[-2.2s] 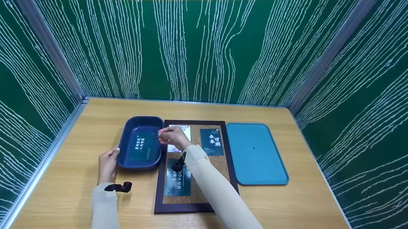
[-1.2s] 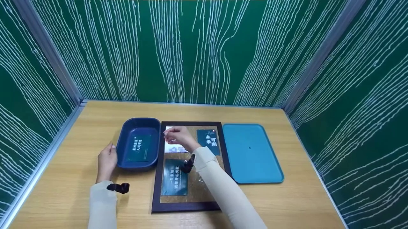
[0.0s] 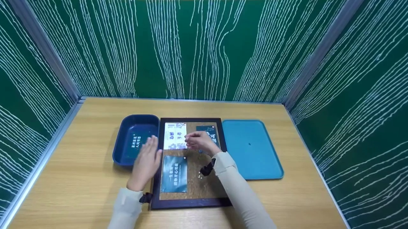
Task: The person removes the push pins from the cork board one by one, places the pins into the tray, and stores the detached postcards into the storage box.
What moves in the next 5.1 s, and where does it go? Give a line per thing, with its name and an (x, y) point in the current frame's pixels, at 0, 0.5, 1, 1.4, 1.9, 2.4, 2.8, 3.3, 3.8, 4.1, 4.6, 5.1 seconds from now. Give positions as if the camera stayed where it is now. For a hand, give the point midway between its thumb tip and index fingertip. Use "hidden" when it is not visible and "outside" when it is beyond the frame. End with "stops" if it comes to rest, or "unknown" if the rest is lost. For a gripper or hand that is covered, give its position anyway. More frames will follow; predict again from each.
left hand: (168, 142) (186, 157) (190, 167) (191, 169) stops
right hand: (195, 137) (197, 144) (197, 149) (195, 153) (193, 156) stops

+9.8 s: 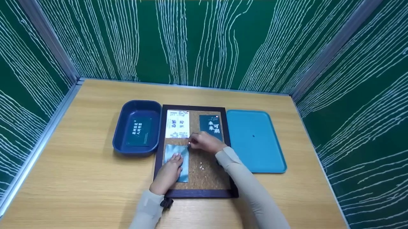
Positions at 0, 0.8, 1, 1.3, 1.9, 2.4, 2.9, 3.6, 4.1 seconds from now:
small metal push pin: (189, 144) (207, 133) (214, 131) (223, 129) (241, 131) (249, 131) (253, 134) stops
right hand: (197, 141) (215, 132) (222, 130) (231, 129) (249, 131) (258, 131) (261, 134) stops

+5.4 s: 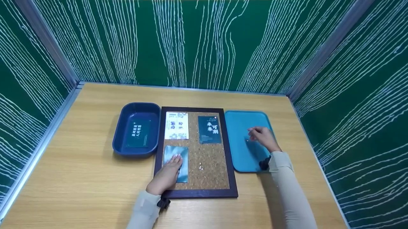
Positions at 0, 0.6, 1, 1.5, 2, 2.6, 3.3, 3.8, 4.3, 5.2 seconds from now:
right hand: (257, 128) (239, 128) (222, 135) (207, 145) (202, 149) (202, 150) (196, 152) (195, 153) stops

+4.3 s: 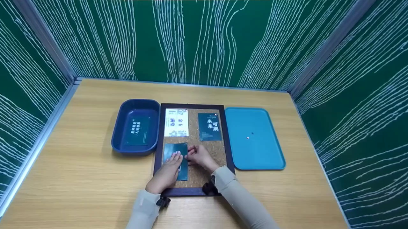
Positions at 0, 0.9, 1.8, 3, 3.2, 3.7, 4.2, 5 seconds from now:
dark teal postcard with two long lines of white text: (175, 162) (175, 162) (175, 162) (175, 162) (175, 162) (176, 161) (176, 160) (173, 148)
left hand: (190, 161) (162, 136) (119, 127) (122, 129) unknown
right hand: (194, 153) (195, 154) (195, 154) (195, 154) (195, 154) (195, 153) (195, 151) (193, 138)

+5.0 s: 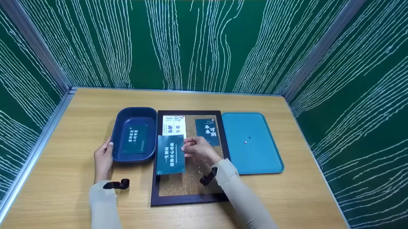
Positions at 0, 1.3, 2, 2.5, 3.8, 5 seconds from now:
dark teal postcard with two long lines of white text: (171, 155) (148, 132) (140, 132) (138, 133) (139, 136) (139, 136)
left hand: (118, 138) (119, 138) (119, 137) (119, 138) (120, 137) (176, 117)
right hand: (191, 144) (170, 123) (160, 123) (158, 123) (162, 125) (204, 115)

